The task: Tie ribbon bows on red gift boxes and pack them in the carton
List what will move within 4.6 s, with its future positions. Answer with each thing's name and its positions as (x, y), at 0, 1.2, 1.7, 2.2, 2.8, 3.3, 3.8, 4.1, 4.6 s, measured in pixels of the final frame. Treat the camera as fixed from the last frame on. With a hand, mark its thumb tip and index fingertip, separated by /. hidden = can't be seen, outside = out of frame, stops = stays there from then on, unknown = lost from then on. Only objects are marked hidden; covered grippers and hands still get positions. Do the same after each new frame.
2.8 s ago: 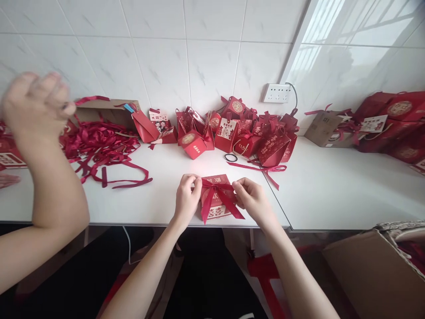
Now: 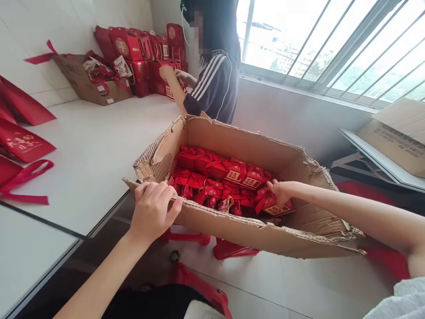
red gift box with ribbon bow and round gold emblem: hidden hidden hidden hidden outside (27, 253) (11, 266) (19, 265) (7, 277)
left hand: (179, 197)/(174, 202) (184, 208)/(179, 194) unknown

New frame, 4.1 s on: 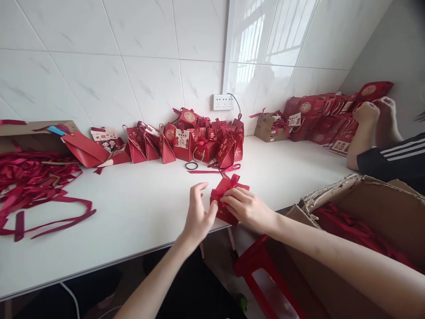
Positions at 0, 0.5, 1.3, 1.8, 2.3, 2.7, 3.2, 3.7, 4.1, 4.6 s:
red gift box with ribbon bow and round gold emblem: (227, 201) (222, 203) (216, 209) (219, 211) (219, 208) (222, 209) (224, 212) (219, 213) (217, 214) (212, 200)
left hand: (216, 202)/(209, 187) (228, 220)/(205, 183) (217, 198)/(216, 199) (221, 199)/(219, 201) (222, 200)/(223, 201) (224, 199)/(223, 199) (214, 193)/(208, 201) (203, 199)/(198, 214) (205, 196)/(199, 210) (232, 233)/(227, 243)
right hand: (227, 203)/(222, 201) (235, 218)/(226, 219) (231, 216)/(228, 210) (237, 223)/(241, 228) (218, 224)/(215, 222) (219, 241)/(224, 236) (226, 188)/(243, 193) (230, 195)/(237, 204) (234, 205)/(231, 191) (227, 217)/(231, 185)

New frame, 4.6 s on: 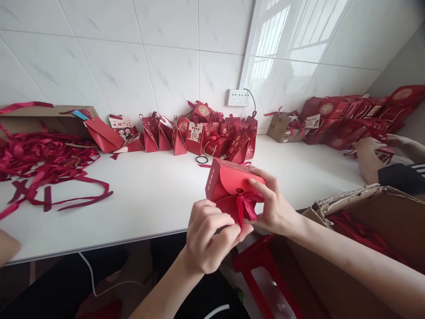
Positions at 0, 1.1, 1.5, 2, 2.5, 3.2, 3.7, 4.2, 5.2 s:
red gift box with ribbon bow and round gold emblem: (234, 190) (370, 240) (280, 208) (261, 207) (259, 205) (251, 208) (244, 207) (246, 205) (238, 208)
left hand: (247, 226)/(242, 234) (348, 222)/(326, 188) (271, 195)/(258, 180) (249, 195)/(244, 182) (241, 191)/(242, 181) (241, 193)/(241, 185) (230, 191)/(232, 185) (212, 188)/(227, 180) (212, 182)/(230, 182)
right hand: (239, 210)/(249, 179) (414, 238)/(350, 231) (290, 218)/(296, 170) (272, 204)/(270, 177) (271, 207)/(271, 183) (264, 211)/(260, 200) (259, 208)/(254, 204) (264, 194)/(255, 169) (248, 236)/(249, 175)

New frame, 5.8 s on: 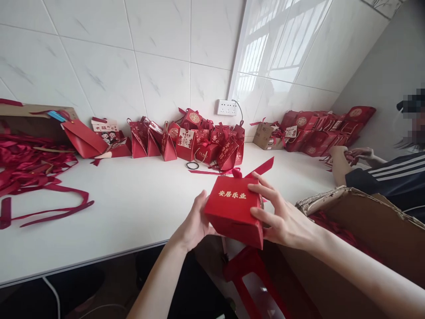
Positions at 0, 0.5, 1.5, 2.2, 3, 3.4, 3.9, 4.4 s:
red gift box with ribbon bow and round gold emblem: (235, 209) (225, 201) (206, 205) (205, 204) (208, 202) stops
left hand: (208, 191)/(229, 193) (214, 221)/(200, 178) (194, 195)/(181, 212) (191, 210)/(189, 222) (199, 217)/(199, 225) (197, 215)/(198, 221) (198, 218)/(196, 222) (199, 185)/(193, 197)
right hand: (252, 222)/(247, 211) (251, 225)/(249, 182) (222, 194)/(229, 218) (214, 216)/(219, 225) (216, 214)/(222, 222) (217, 214)/(220, 221) (220, 214)/(225, 219) (215, 180)/(221, 189)

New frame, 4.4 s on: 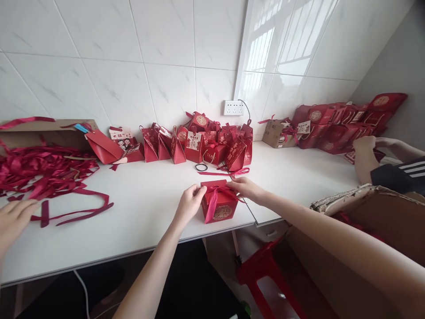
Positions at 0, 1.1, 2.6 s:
red gift box with ribbon bow and round gold emblem: (218, 201) (285, 219) outside
left hand: (208, 187)/(202, 198) (227, 201)/(227, 211) (353, 261)/(359, 253)
right hand: (223, 181)/(230, 190) (303, 226)/(291, 198) unknown

